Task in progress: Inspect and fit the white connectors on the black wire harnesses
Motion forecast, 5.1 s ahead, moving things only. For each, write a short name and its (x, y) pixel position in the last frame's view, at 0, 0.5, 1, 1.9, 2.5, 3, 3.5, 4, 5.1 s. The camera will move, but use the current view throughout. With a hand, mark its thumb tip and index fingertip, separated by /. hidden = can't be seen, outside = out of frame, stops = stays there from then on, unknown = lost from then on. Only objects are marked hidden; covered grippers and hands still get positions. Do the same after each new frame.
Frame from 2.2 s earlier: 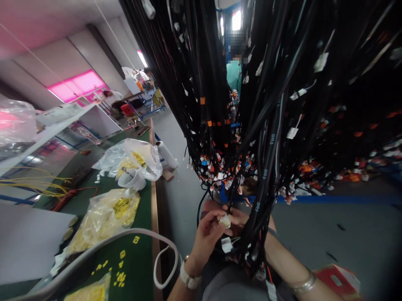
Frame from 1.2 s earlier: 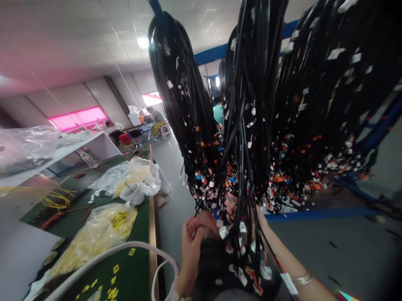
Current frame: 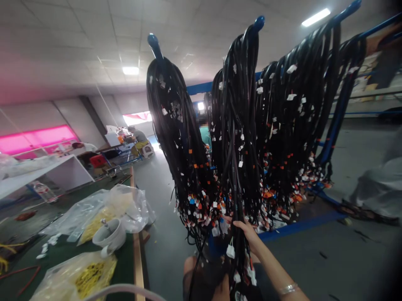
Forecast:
left hand: (205, 241)/(205, 234) outside/(233, 272) (231, 271)/(220, 254) (223, 245)/(221, 238) (228, 248)/(227, 240) (226, 247)/(232, 234) (230, 245)/(235, 227) (228, 249)/(226, 224) (233, 244)/(230, 233)
right hand: (233, 221)/(231, 213) (242, 220)/(244, 212) unknown

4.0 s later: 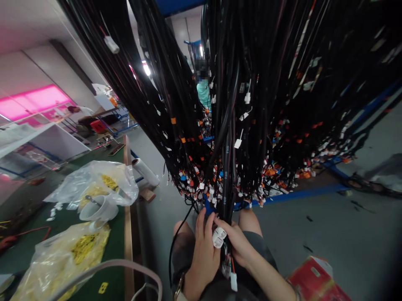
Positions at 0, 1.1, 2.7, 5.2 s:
black wire harness with white connector: hidden hidden (222, 250) (219, 236)
left hand: (213, 239)/(213, 214) (219, 236)/(217, 223) (210, 238)/(212, 232) unknown
right hand: (215, 218)/(213, 221) (216, 219)/(217, 217) (214, 227)/(213, 220) (211, 216)/(213, 212)

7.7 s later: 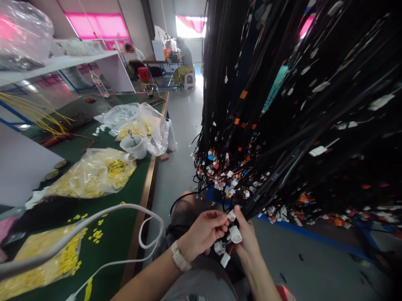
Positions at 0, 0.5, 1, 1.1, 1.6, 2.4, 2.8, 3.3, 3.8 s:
left hand: (229, 217)/(227, 219) (224, 212)/(222, 210) (223, 213)/(223, 211) (223, 213)/(222, 209) (222, 211)/(222, 208) (227, 212)/(232, 216) (228, 213)/(234, 219) (231, 214)/(230, 208) (235, 216)/(232, 221)
right hand: (235, 206)/(235, 212) (234, 204)/(234, 208) (234, 202)/(235, 207) (234, 202)/(235, 207) stops

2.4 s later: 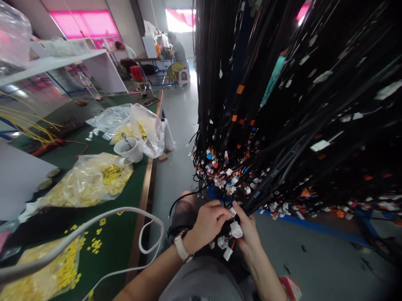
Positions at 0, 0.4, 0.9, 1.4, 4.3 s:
left hand: (229, 214)/(234, 217) (229, 215)/(236, 220) (232, 217)/(232, 210) (237, 218)/(234, 223) unknown

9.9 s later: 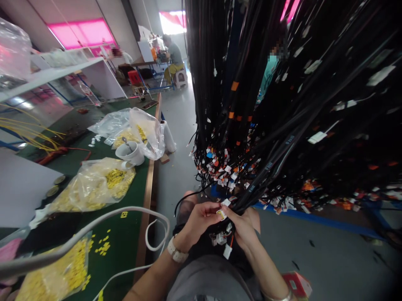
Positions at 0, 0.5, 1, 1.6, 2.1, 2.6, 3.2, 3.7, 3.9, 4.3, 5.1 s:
bundle of black wire harnesses: (275, 165) (276, 166) (277, 165) (278, 169) (284, 170) (293, 175) (289, 176) (275, 173) (274, 174) (278, 178) (277, 175)
black wire harness with white connector: (222, 214) (222, 215) (223, 215) (195, 197) (177, 187) (151, 171) (161, 188) (203, 253) (198, 234) (214, 215) (211, 206)
left hand: (226, 217)/(227, 208) (226, 215)/(224, 210) (223, 213)/(222, 211) (193, 193)/(194, 192) (174, 184)/(177, 182) (148, 171)/(151, 170) (157, 185)/(163, 179) (201, 243)/(212, 256) (199, 224)/(205, 233) (218, 180)/(216, 173) (229, 191)/(230, 184)
right hand: (223, 207)/(225, 206) (225, 207)/(226, 207) (224, 208)/(225, 205) (236, 222)/(231, 203) (243, 223)/(241, 203) (263, 244)/(251, 226) (263, 252)/(238, 223) (237, 233)/(226, 221) (238, 235)/(226, 219) (237, 240)/(223, 222) (237, 230)/(230, 227)

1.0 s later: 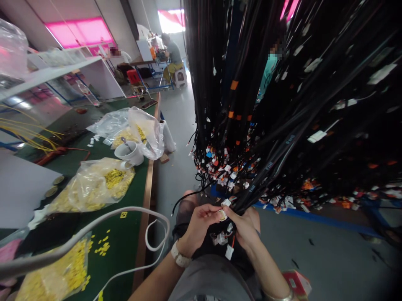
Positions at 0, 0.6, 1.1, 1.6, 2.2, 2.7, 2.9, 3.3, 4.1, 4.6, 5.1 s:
bundle of black wire harnesses: (276, 165) (277, 168) (284, 170) (292, 174) (289, 176) (275, 173) (274, 173) (278, 177) (277, 174) (281, 174) (281, 175)
black wire harness with white connector: (223, 215) (195, 197) (177, 187) (150, 171) (160, 188) (203, 253) (198, 234) (214, 215) (211, 206) (213, 180) hidden
left hand: (223, 213)/(222, 211) (192, 193)/(194, 192) (174, 184)/(177, 181) (148, 171)/(151, 170) (157, 185)/(163, 179) (201, 243)/(212, 256) (199, 224)/(205, 232) (217, 179)/(216, 173) (229, 190)/(230, 184) (206, 170)/(205, 165) (212, 184)/(212, 178)
right hand: (224, 208)/(225, 204) (236, 221)/(231, 203) (243, 223)/(241, 202) (263, 243)/(251, 225) (263, 251)/(238, 223) (236, 233)/(226, 220) (237, 235)/(226, 219) (236, 239)/(223, 222) (237, 230)/(230, 226) (244, 232)/(236, 210) (251, 236)/(241, 216)

